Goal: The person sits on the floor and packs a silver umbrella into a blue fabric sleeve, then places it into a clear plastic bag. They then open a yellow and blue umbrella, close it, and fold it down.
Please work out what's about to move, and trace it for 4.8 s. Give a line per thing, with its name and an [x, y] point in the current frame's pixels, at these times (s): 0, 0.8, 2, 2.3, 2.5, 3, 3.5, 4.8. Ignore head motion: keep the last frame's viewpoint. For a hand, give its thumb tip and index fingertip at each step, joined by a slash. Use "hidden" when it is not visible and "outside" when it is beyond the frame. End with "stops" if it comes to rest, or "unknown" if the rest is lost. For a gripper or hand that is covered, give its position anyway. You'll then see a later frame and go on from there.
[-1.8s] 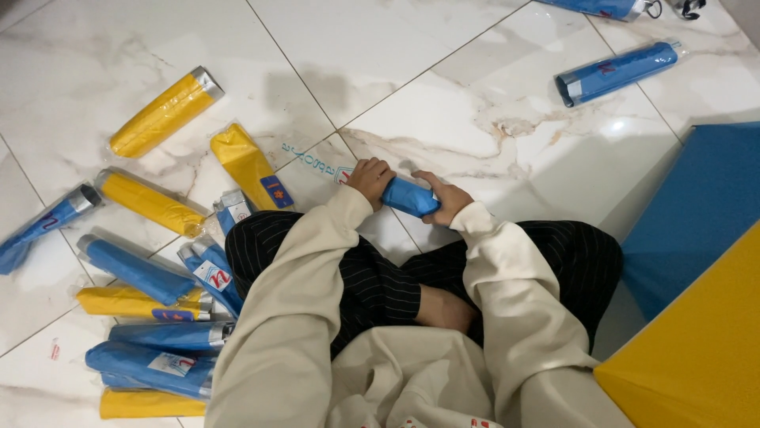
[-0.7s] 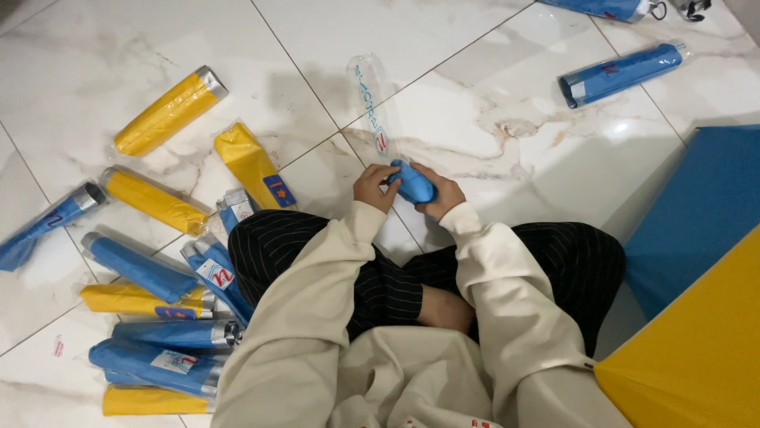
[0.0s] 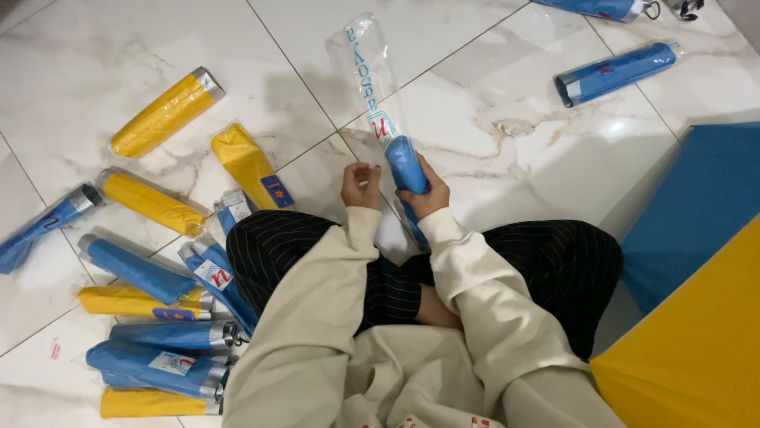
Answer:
folded umbrella in blue sleeve: [410, 184] [403, 189] [408, 189] [406, 189] [409, 189] [415, 191] [420, 191] [429, 152]
clear printed plastic bag: [372, 83] [370, 114] [394, 137] [393, 142] [397, 145] [406, 160] [416, 170] [425, 144]
left hand: [376, 168]/[366, 167] [414, 175]/[404, 173] [423, 190]/[412, 190] [422, 189]/[411, 190] [423, 192]/[412, 192] [435, 202]/[420, 203] [438, 208]/[421, 213] [427, 203]/[425, 182]
right hand: [398, 191]/[417, 152] [422, 211]/[435, 194] [417, 210]/[432, 206] [424, 223]/[432, 204] [425, 218]/[432, 203] [430, 224]/[440, 205] [416, 257]/[436, 224] [431, 221]/[458, 189]

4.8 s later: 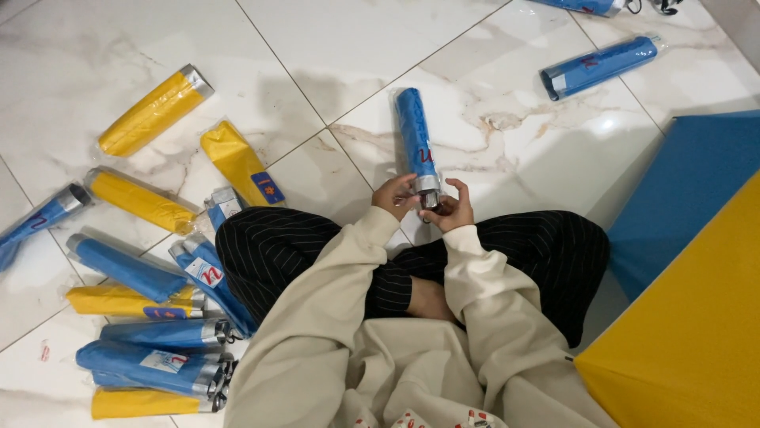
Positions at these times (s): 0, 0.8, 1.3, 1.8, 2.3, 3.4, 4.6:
folded umbrella in blue sleeve: [418, 146] [412, 147] [404, 144] [401, 142] [402, 147] [142, 261] [144, 334]
clear printed plastic bag: [414, 138] [411, 139] [402, 138] [400, 136] [401, 141] [137, 256] [137, 334]
left hand: [417, 197]/[415, 175] [402, 192]/[405, 176] [407, 195]/[410, 179] [399, 201]/[403, 174] [413, 183]/[404, 186] [210, 295]/[197, 292] [384, 242]/[377, 217]
right hand: [422, 214]/[448, 183] [412, 218]/[434, 191] [415, 210]/[440, 188] [407, 208]/[415, 182] [402, 215]/[419, 203] [212, 327]/[183, 291] [382, 242]/[369, 235]

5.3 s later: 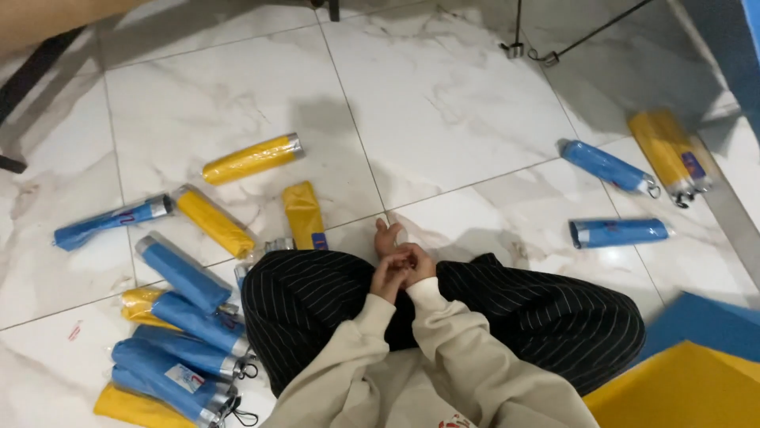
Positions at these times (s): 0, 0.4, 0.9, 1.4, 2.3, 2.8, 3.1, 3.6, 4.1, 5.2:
yellow umbrella with silver lining: [517, 30] [517, 30] [517, 30] outside outside outside outside outside outside outside
open blue umbrella: [727, 42] [727, 42] [727, 42] [727, 42] [727, 42] [727, 42] [727, 42] [727, 42] hidden outside
left hand: [408, 265]/[406, 254] [406, 188]/[403, 185] [405, 22]/outside outside unknown
right hand: [401, 227]/[398, 216] [401, 141]/[400, 128] [417, 35]/[422, 13] outside [420, 68]/[438, 49] [420, 35]/[408, 47] [423, 54]/[422, 71] outside unknown

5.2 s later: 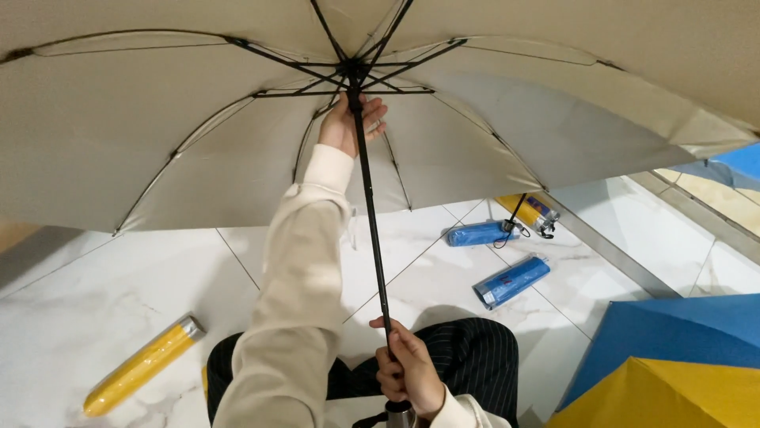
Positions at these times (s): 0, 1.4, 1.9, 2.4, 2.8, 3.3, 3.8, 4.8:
yellow umbrella with silver lining: [354, 89] [358, 284] [372, 284] [364, 279] [366, 280] [369, 284] [374, 278] [373, 276]
left hand: [344, 91]/[359, 101] [376, 294]/[388, 305] [407, 298]/[396, 275] [398, 277]/[390, 274] [397, 282]/[385, 266] [370, 340]/[366, 327] [371, 308]/[367, 302] [368, 320]/[350, 285]
right hand: [392, 328]/[371, 326] [377, 289]/[403, 264] [393, 252]/[404, 248] [362, 245]/[373, 259] [383, 252]/[383, 253] [375, 274]/[377, 274] [380, 281]/[381, 277] [379, 285]/[381, 284]

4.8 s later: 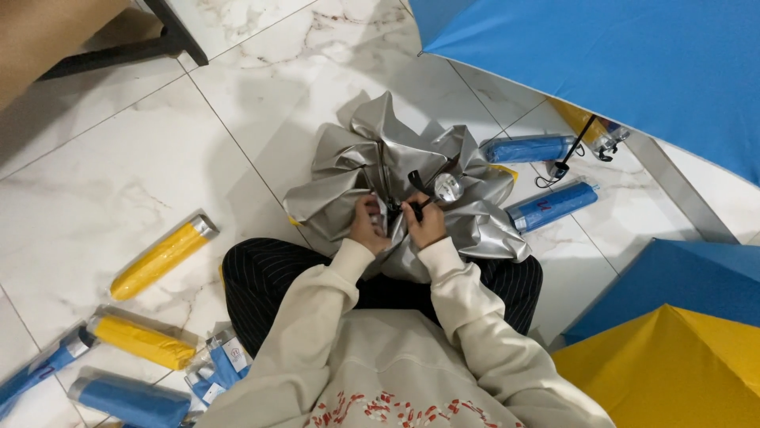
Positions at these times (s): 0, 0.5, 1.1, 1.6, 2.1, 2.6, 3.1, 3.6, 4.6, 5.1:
yellow umbrella with silver lining: [398, 193] [405, 194] [404, 200] [413, 184] stops
left hand: [388, 240]/[370, 199] [382, 224]/[367, 203] [398, 256]/[380, 211] [394, 245]/[392, 223] [383, 247]/[383, 237] [385, 249]/[384, 251] [393, 253]/[386, 251] [389, 253]/[388, 243] [385, 254]/[381, 254] [426, 261]/[421, 256]
right hand: [404, 203]/[406, 202] [402, 213]/[404, 216] [403, 203]/[401, 190] [411, 186]/[411, 183] [408, 188]/[410, 184] [411, 184]/[410, 180] [413, 185]/[413, 182] [414, 187]/[413, 184] [413, 188]/[412, 185] [405, 192]/[406, 187]

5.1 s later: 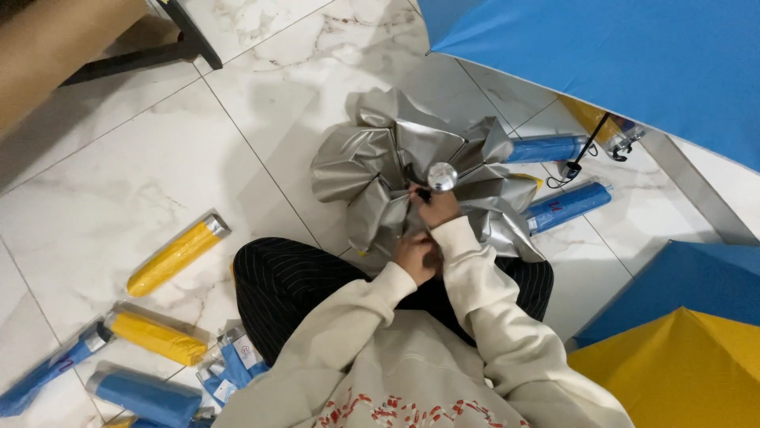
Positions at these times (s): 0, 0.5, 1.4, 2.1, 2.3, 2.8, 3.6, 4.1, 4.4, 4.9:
yellow umbrella with silver lining: [422, 184] [422, 188] [420, 182] [426, 189] [426, 187] [424, 186] [407, 180] [405, 177] [406, 179] [410, 180]
left hand: [435, 262]/[430, 257] [402, 223]/[403, 196] [398, 241]/[394, 237] [398, 241]/[394, 185] [402, 246]/[404, 194] [384, 256]/[388, 202] [434, 254]/[427, 242] [386, 224]/[383, 210] [376, 226]/[374, 225] [380, 224]/[358, 181]
right hand: [413, 193]/[415, 188] [419, 196]/[421, 187] [431, 187]/[432, 189] [421, 197]/[426, 186] [408, 204]/[407, 187] [413, 198]/[416, 193] [398, 213]/[395, 202] [420, 186]/[419, 181] [427, 183]/[426, 177] [424, 190]/[423, 184]

